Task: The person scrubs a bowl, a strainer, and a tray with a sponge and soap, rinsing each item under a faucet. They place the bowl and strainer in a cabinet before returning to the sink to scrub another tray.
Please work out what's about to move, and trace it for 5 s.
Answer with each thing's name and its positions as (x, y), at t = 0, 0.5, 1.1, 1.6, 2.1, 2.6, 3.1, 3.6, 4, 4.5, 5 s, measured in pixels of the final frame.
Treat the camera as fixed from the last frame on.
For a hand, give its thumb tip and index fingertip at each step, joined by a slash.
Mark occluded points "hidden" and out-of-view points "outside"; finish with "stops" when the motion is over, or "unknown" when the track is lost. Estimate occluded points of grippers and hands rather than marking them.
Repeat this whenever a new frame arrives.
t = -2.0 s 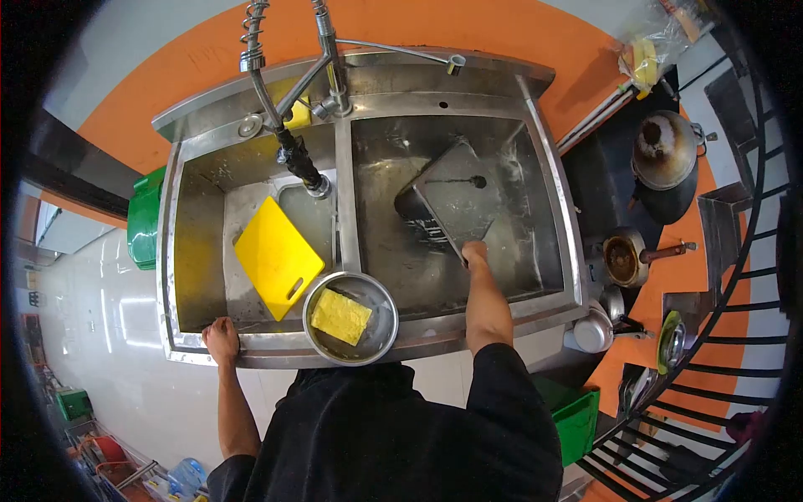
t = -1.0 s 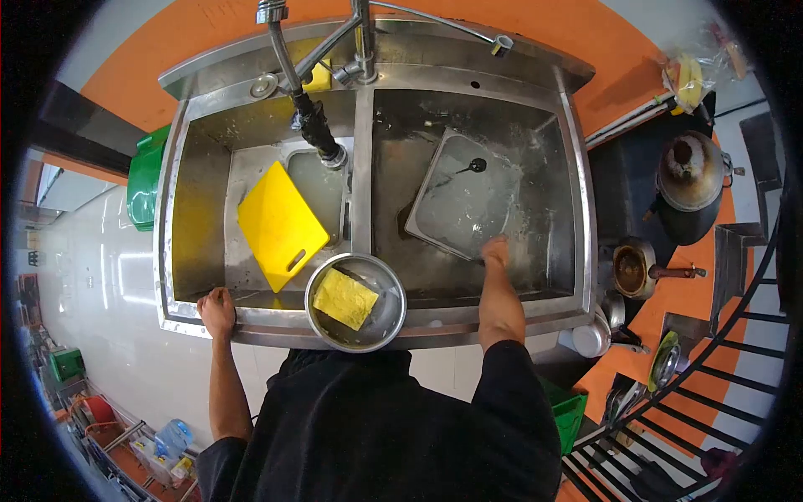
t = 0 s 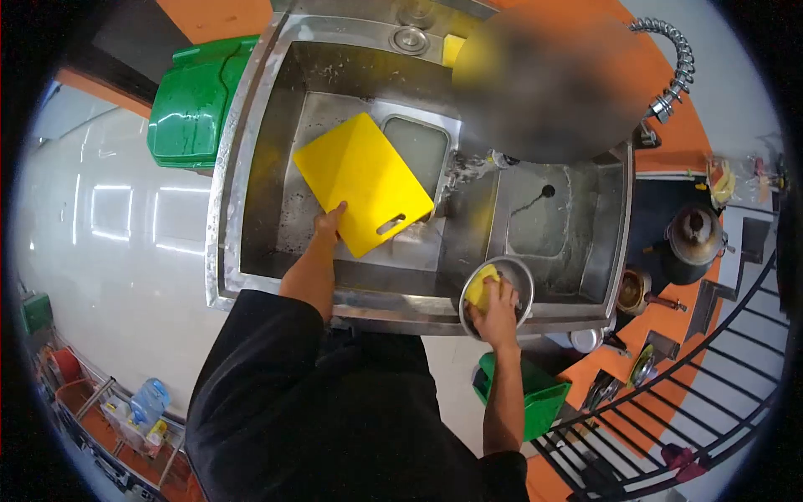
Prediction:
yellow cutting board: (363, 183) (371, 177) (543, 275) (594, 265) (553, 224) (540, 201) stops
steel tray: (415, 151) (415, 151) (415, 151) (415, 151) (415, 151) (415, 151) (406, 169) (386, 174) (357, 179) (355, 146) (356, 163)
yellow sponge: (481, 286) (485, 290) (485, 290) (485, 290) (485, 290) (485, 290) (485, 289) (483, 284) (482, 283) (484, 278) (500, 276)
left hand: (341, 201)/(337, 205) (340, 172)/(335, 167) (503, 311)/(505, 294) (403, 244)/(397, 241) (385, 228)/(379, 228) (329, 201)/(314, 205) (369, 207)/(362, 196) (342, 197)/(344, 187) (315, 188)/(324, 173) (277, 183)/(284, 180) (262, 195)/(260, 200)
right hand: (473, 304)/(488, 276) (503, 293)/(520, 280) (581, 326)/(591, 307) (592, 290)/(603, 281) (560, 262)/(561, 263) (566, 271)/(573, 266) (488, 294)/(491, 282) (486, 294)/(492, 283) (488, 295)/(493, 285) (478, 295)/(500, 276) (491, 294)/(510, 286)

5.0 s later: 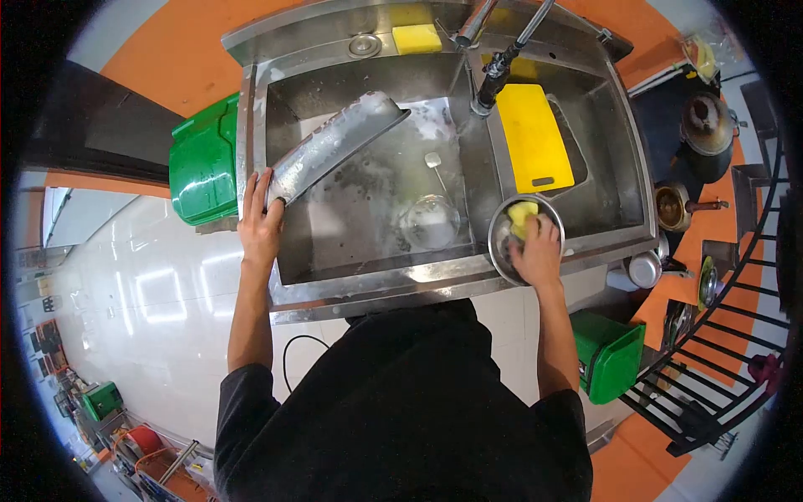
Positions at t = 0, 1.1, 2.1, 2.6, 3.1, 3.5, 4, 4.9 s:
steel tray: (339, 148) (376, 177) (384, 173) (380, 121) (339, 147) (326, 157) (314, 187) (268, 249)
yellow sponge: (522, 218) (510, 231) (516, 233) (519, 230) (511, 237) (539, 228) (413, 161) (245, 258)
left hand: (276, 202)/(275, 205) (341, 233)/(339, 228) (345, 208)/(345, 197) (335, 177)/(334, 153) (288, 208)/(302, 175) (272, 220)/(282, 196) (243, 214)/(244, 193) (233, 279)/(220, 257)
right hand: (515, 234)/(531, 221) (519, 252)/(530, 211) (513, 253)/(519, 223) (514, 256)/(517, 229) (521, 248)/(520, 231) (539, 233)/(541, 217) (414, 156)/(427, 144) (247, 265)/(242, 256)

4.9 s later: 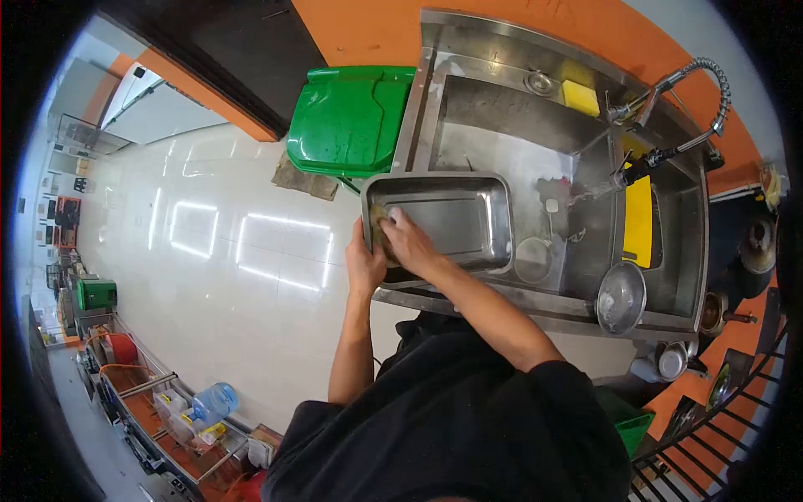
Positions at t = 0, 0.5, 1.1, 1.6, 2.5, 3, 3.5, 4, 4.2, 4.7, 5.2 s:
steel tray: (439, 226) (440, 225) (443, 230) (442, 228) (443, 225) (430, 222) (444, 224) (467, 197) (493, 202) (480, 213) (525, 212)
yellow sponge: (381, 225) (379, 210) (382, 246) (393, 270) (373, 210) (440, 190) (407, 260) (488, 245) (528, 240) (599, 214) (619, 295)
left hand: (373, 239)/(369, 211) (371, 239)/(366, 215) (376, 230)/(369, 216) (374, 237)/(362, 227) (377, 235)/(363, 226) (372, 245)/(360, 234) (375, 248)/(365, 227) (392, 206)/(389, 179) (413, 203)/(412, 179) (392, 196)/(391, 178) (489, 195)/(491, 205)
right hand: (391, 231)/(386, 221) (401, 220)/(401, 210) (380, 248)/(376, 239) (410, 271)/(411, 267) (375, 241)/(373, 224) (442, 194)/(447, 183) (420, 277)/(415, 264) (479, 257)/(489, 235) (523, 230)/(530, 228) (594, 236)/(602, 218) (619, 303)/(622, 289)

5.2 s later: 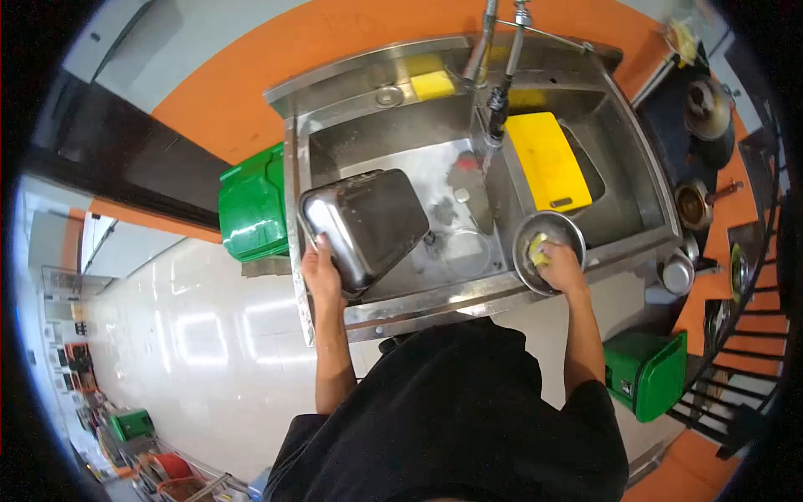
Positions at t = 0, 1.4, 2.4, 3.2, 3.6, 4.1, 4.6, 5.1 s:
steel tray: (364, 230) (370, 231) (380, 192) (381, 204) (384, 195) (380, 203) (380, 203) (386, 218)
yellow sponge: (540, 250) (433, 126) hidden (404, 115) (411, 116) (419, 117) (448, 111) hidden
left hand: (322, 233)/(330, 240) (313, 273)/(316, 277) (342, 197)/(350, 212) (307, 224)/(319, 224) (330, 211)/(341, 226) (319, 226)/(329, 253) (300, 246)/(314, 259) (363, 198)/(371, 190)
right hand: (543, 258)/(540, 243) (440, 124)/(429, 119) (346, 193)/(332, 165) (404, 112)/(389, 92) (370, 164)/(356, 143) (396, 136)/(384, 114) (447, 103)/(433, 87) (369, 172)/(361, 155)

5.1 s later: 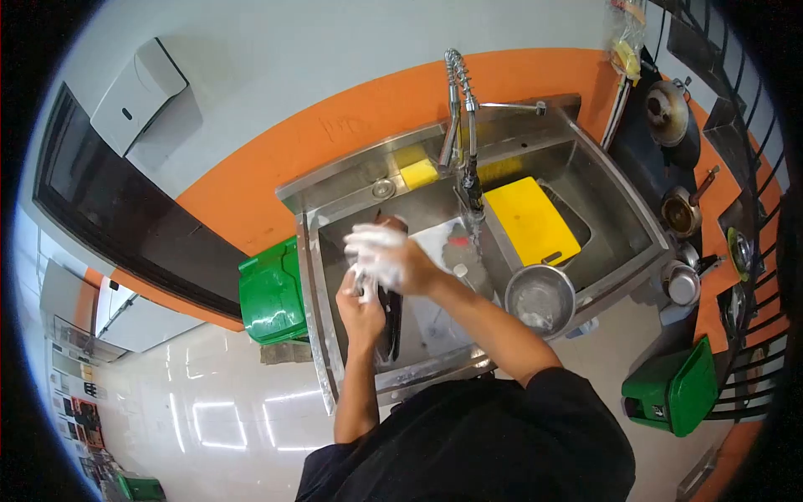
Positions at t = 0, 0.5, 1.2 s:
steel tray: (384, 289) (386, 266) (386, 260)
left hand: (365, 275)/(370, 268) (347, 274)/(350, 297) (342, 279)/(352, 276)
right hand: (366, 253)/(359, 241) (358, 260)/(349, 240) (393, 208)/(383, 187)

